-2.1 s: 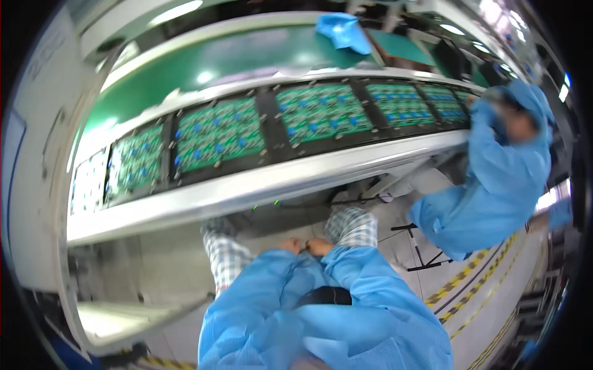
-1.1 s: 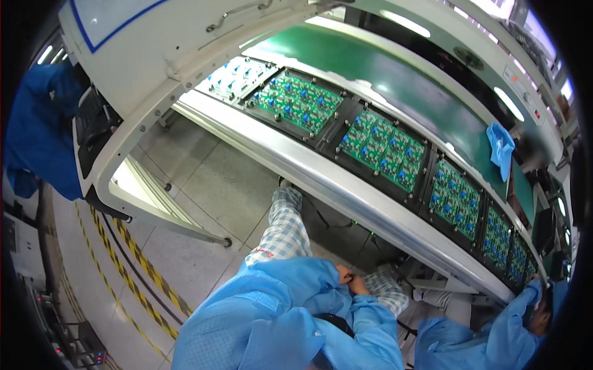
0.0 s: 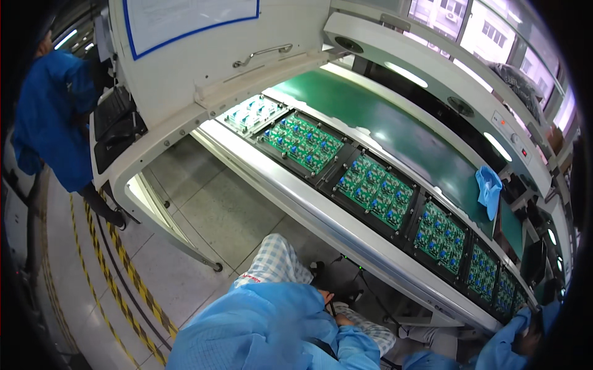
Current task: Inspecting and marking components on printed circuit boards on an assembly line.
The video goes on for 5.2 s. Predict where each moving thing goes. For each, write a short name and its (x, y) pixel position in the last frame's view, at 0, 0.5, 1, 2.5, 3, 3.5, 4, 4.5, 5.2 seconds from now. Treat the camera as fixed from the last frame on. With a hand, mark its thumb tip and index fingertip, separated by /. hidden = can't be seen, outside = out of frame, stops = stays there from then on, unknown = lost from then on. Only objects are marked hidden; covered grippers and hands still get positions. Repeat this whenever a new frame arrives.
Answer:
left hand: (336, 294)/(330, 296) (328, 298)/(322, 298) (323, 297)/(318, 297) (335, 291)/(325, 290) (331, 307)/(327, 304) (333, 310)/(328, 304) (334, 305)/(340, 294) (337, 301)/(340, 295) (338, 301)/(337, 298)
right hand: (330, 319)/(335, 320) (333, 319)/(335, 319) (323, 313)/(326, 314) (334, 301)/(336, 299) (352, 294)/(353, 292) (332, 299)/(331, 300) (333, 299)/(332, 300) (332, 299)/(333, 300) (331, 304)/(332, 305)

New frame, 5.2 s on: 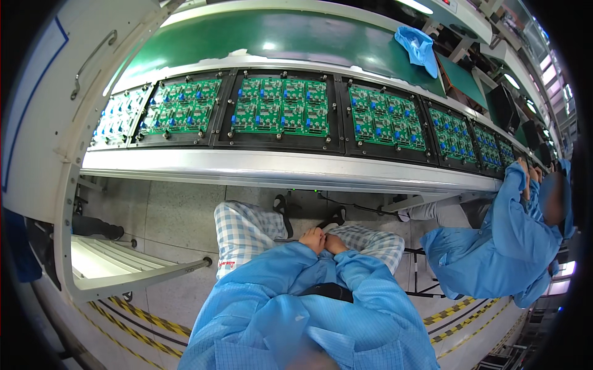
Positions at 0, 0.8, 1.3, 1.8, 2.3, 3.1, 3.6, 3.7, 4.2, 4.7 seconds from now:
black pen-like tweezers: hidden (323, 232) (335, 233) (362, 239) (348, 203) (349, 210) (333, 216) (339, 218) (334, 213) (326, 206)
right hand: (321, 239)/(323, 237) (319, 232)/(323, 229) (334, 235)/(338, 233) (361, 220)/(360, 214) (356, 196)/(357, 187) (359, 200)/(359, 186) (345, 215)/(353, 189) (347, 218)/(356, 192) (345, 214)/(355, 185) (324, 208)/(352, 186)

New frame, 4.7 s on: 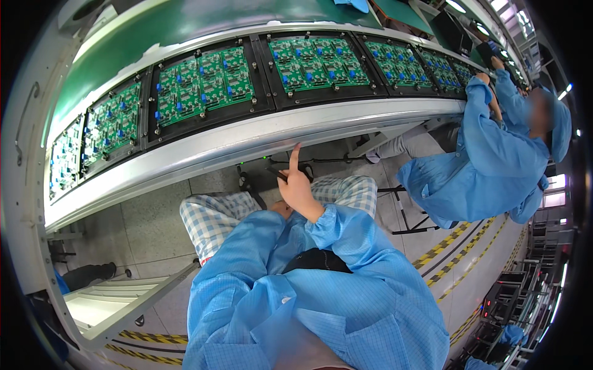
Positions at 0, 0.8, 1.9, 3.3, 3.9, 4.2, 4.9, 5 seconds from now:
black pen-like tweezers: (280, 175) (280, 178) (382, 83) (400, 77) (409, 64) (403, 64) (505, 91) (437, 77)
left hand: (292, 212)/(289, 209) (320, 249)/(317, 245) (292, 202)/(291, 199) (533, 308)/(513, 322) (318, 125)/(337, 109) (300, 111)/(305, 76) (282, 125)/(275, 91) (282, 127)/(272, 94)
right hand: (280, 177)/(301, 146) (273, 175)/(296, 149) (374, 55)/(375, 60) (398, 63)/(401, 63) (410, 59)/(412, 54) (403, 56)/(398, 54) (490, 72)/(501, 66) (442, 58)/(451, 48)

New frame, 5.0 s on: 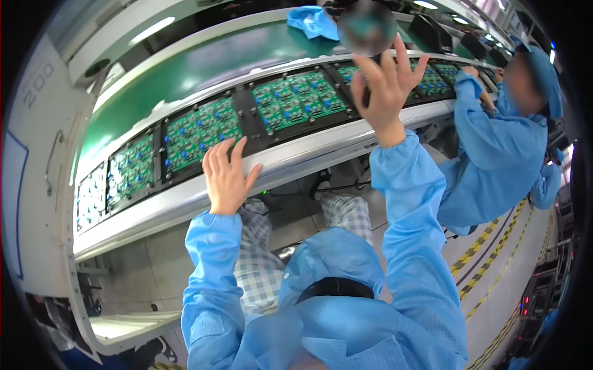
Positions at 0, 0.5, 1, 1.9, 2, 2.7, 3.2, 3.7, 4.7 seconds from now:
black pen-like tweezers: (369, 88) (404, 90) hidden hidden hidden hidden hidden hidden hidden
left hand: (256, 164)/(241, 139) (135, 171)/(124, 161) (153, 133)/(150, 134) (141, 151)/(139, 142) (143, 136)/(139, 127) (176, 99)/(158, 97) (187, 106)/(167, 106) (237, 122)/(226, 111) (225, 129)/(211, 146)
right hand: (371, 68)/(374, 55) (403, 87)/(408, 80) (423, 94)/(426, 86) (437, 114)/(443, 108) (432, 113)/(440, 109) (419, 97)/(432, 94) (418, 96)/(431, 94) stops

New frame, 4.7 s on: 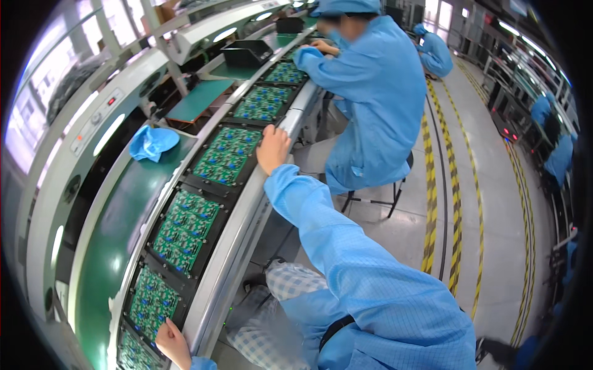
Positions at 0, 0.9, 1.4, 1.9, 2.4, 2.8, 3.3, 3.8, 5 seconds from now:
black pen-like tweezers: hidden hidden (228, 171) (143, 240) (143, 243) (146, 249) (148, 249) (149, 229) (158, 217)
left hand: (165, 320)/(170, 336) (161, 326)/(168, 341) (183, 326)/(186, 333) (273, 296)/(273, 295) (261, 312)/(261, 303) (261, 309)/(260, 300) (260, 312)/(261, 302) (263, 306)/(262, 296) (261, 298)/(262, 288)
right hand: (263, 143)/(267, 133) (260, 149)/(263, 137) (222, 170)/(214, 164) (135, 247)/(139, 246) (138, 246)/(142, 242) (141, 253)/(145, 246) (144, 253)/(147, 247) (142, 228)/(150, 226) (148, 213)/(156, 210)

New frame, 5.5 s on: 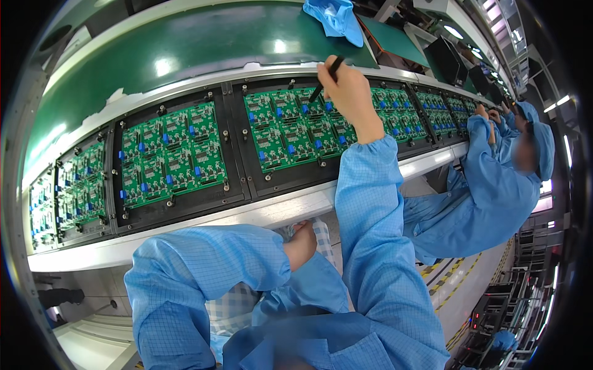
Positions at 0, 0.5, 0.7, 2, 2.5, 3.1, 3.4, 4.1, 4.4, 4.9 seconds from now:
black pen-like tweezers: (325, 80) (349, 79) (352, 75) (354, 121) (345, 118) (315, 124) (309, 126) (288, 121) (284, 123) (418, 92)
left hand: (292, 249)/(295, 241) (296, 249)/(295, 243) (290, 247)/(294, 237) (293, 250)/(295, 245) (295, 248)/(295, 244) (299, 242)/(303, 235) (300, 244)/(302, 238) (304, 242)/(308, 235) (300, 244)/(305, 237) (295, 249)/(299, 244)
right hand: (325, 67)/(332, 75) (346, 65)/(350, 72) (349, 63)/(351, 69) (351, 102)/(353, 118) (344, 99)/(349, 115) (305, 103)/(315, 119) (303, 107)/(313, 121) (271, 109)/(282, 121) (275, 107)/(286, 118) (410, 83)/(411, 84)

